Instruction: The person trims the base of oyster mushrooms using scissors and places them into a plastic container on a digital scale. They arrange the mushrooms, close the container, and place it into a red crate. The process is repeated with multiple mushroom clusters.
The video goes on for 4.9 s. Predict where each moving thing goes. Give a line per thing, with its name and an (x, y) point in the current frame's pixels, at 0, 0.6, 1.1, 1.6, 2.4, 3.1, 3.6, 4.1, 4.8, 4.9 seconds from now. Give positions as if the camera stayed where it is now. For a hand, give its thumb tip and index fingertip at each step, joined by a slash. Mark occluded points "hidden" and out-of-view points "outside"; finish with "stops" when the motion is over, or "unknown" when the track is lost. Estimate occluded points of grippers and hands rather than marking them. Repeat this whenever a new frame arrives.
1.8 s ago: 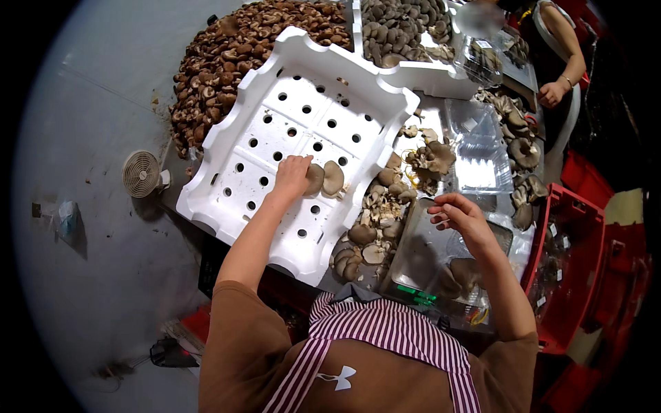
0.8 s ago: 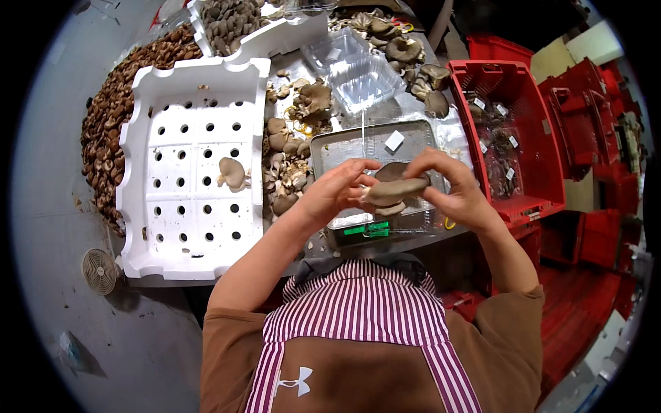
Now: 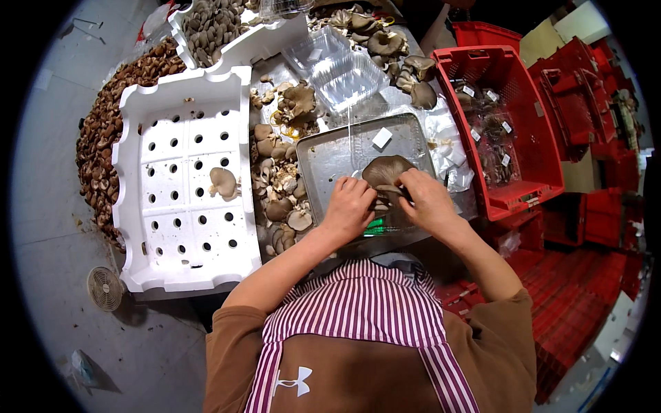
large grey-brown oyster mushroom: (387, 191) (380, 205) (380, 205) (380, 205) (380, 205) (380, 205) (380, 205) (380, 205) hidden hidden
pale beige oyster mushroom: (223, 182) (223, 182) (223, 182) (225, 181) (449, 210) (398, 209) (389, 214) (395, 216) stops
left hand: (369, 209)/(372, 196) (376, 211)/(369, 180) (219, 188)/(207, 183) (223, 188)/(216, 190) (350, 224)/(339, 202) (372, 205)/(372, 182) (372, 210)/(374, 188) (384, 226)/(379, 189) (380, 230)/(379, 194) (381, 231)/(379, 195)
right hand: (402, 196)/(403, 183) (411, 189)/(409, 174) (420, 177)/(414, 166) (392, 194)/(385, 182) (447, 219)/(450, 205) (409, 217)/(405, 201) (404, 214)/(399, 204) (410, 218)/(411, 202) (416, 213)/(417, 203) (421, 203)/(422, 195)

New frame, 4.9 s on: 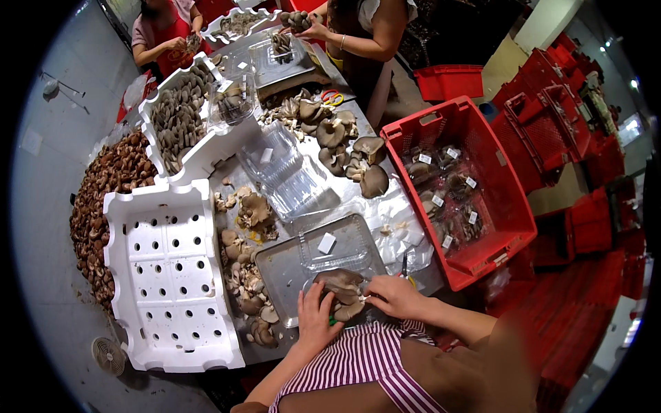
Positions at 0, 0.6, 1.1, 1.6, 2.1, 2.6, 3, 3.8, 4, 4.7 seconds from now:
small white-stemmed oyster mushroom cluster: (355, 170) (355, 170) (355, 170) (355, 170) (355, 170) (355, 169) (361, 170) (395, 191) (395, 202) (391, 218)
right hand: (370, 299)/(370, 292) (383, 190)/(385, 184) (372, 177)/(381, 170) (370, 171)/(375, 166) (361, 169)/(363, 168) (360, 173)/(366, 170) (365, 168)/(372, 167) (401, 185)/(409, 177) (396, 191)/(402, 184) (407, 210)/(404, 200)

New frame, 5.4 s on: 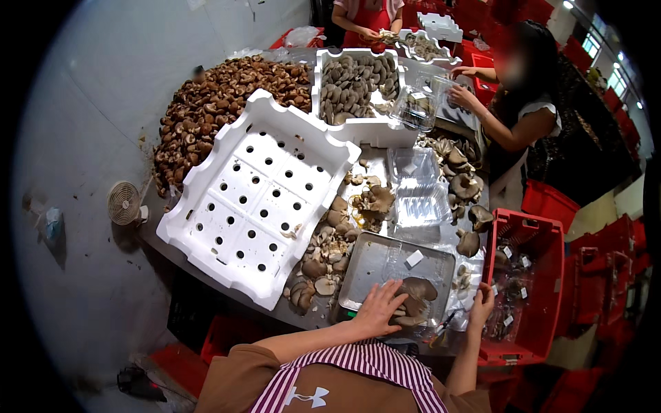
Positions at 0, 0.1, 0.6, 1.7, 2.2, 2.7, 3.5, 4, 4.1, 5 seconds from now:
many-capped grey oyster mushroom cluster: (388, 90) (388, 90) (388, 90) (388, 90) (388, 90) (387, 86) (340, 196) (346, 258) (352, 266) (319, 280)
scissors with red and yellow handles: (439, 332) (439, 332) (439, 332) (439, 332) (439, 332) (439, 332) (439, 332) (439, 332) (439, 332) (402, 350)
left hand: (398, 326)/(406, 293) (395, 325)/(404, 293) (349, 281)/(351, 259) (308, 263)/(307, 251) (309, 264)/(308, 252) (306, 263)/(308, 252) (311, 187)/(337, 183) (331, 239)/(350, 236) (340, 250)/(357, 247) (311, 267)/(318, 261)
right hand: (478, 291)/(481, 285) (480, 284)/(483, 277) (430, 169)/(428, 160) (394, 104)/(401, 102) (389, 112)/(395, 114) (380, 96)/(386, 94) (359, 171)/(358, 179) (473, 313)/(474, 309) (460, 326)/(463, 324) (386, 349)/(402, 324)

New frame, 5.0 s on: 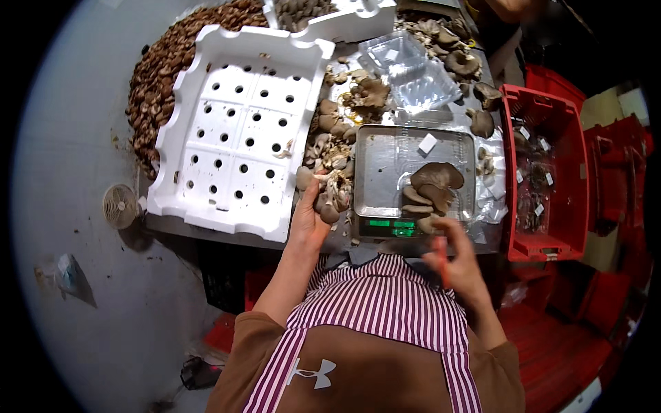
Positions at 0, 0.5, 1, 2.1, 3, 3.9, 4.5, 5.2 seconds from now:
many-capped grey oyster mushroom cluster: (326, 193) (308, 207) (303, 204) (360, 218) (336, 257) (402, 239) (447, 209) (448, 211)
scissors with red and yellow handles: (441, 255) (345, 234) (337, 225) (466, 235) stops
left hand: (314, 180)/(321, 172) (300, 198)/(304, 191) (300, 192)/(304, 186) (346, 208)/(358, 202) (328, 251)/(334, 244) (388, 237)/(407, 223) (424, 235)/(424, 221) (386, 242)/(356, 213)
right hand: (422, 257)/(434, 222) (323, 243)/(335, 206) (319, 222)/(323, 201) (467, 223)/(467, 214) (359, 249)/(354, 239) (402, 265)/(404, 221) (456, 215)/(452, 199) (466, 227)/(472, 202)

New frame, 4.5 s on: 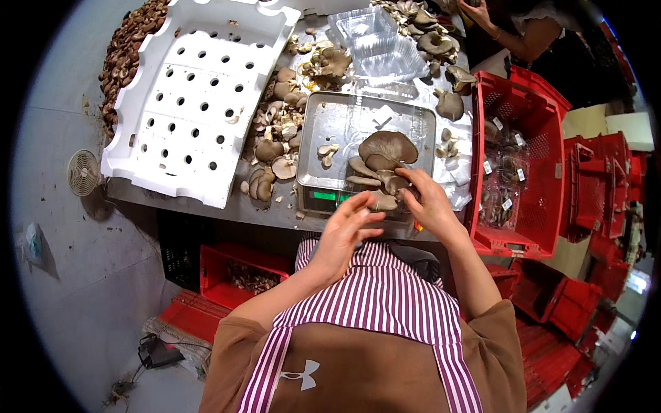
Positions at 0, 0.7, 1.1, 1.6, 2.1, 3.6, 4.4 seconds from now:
small white-stemmed oyster mushroom cluster: (447, 145) (447, 145) (447, 145) (447, 145) (445, 140) (422, 180) (405, 184)
left hand: (366, 210)/(370, 195) (325, 214)/(292, 179) (376, 222)/(355, 173) (373, 213)/(360, 165) (363, 216)/(345, 171) (400, 215)/(403, 197) (393, 200)/(396, 179)
right hand: (407, 192)/(403, 174) (419, 207)/(426, 180) (408, 202)/(417, 187) (427, 184)/(436, 166) (442, 152)/(449, 133) (430, 189)/(420, 168) (411, 195)/(410, 173)

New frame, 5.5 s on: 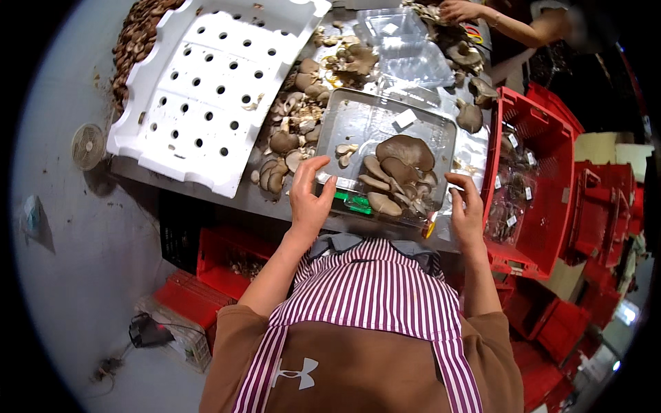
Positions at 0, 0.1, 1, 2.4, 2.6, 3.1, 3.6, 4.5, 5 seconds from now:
tiny pale mushroom sprig: (346, 154) (346, 154) (346, 154) (304, 120) hidden hidden hidden hidden hidden
left hand: (331, 179)/(326, 161) (322, 179)/(316, 162) (319, 205)/(316, 195) (299, 126)/(299, 111) (315, 102)/(315, 90) (313, 95)/(314, 95) (295, 108)/(300, 101) (303, 116)/(300, 111) (298, 115)/(299, 125)
right hand: (455, 191)/(450, 178) (458, 189)/(454, 177) (466, 180)/(465, 170) (467, 172)/(464, 164) (469, 184)/(467, 177) (465, 197)/(464, 191) (470, 149)/(466, 141) (456, 138)/(452, 130) (473, 142)/(470, 137)

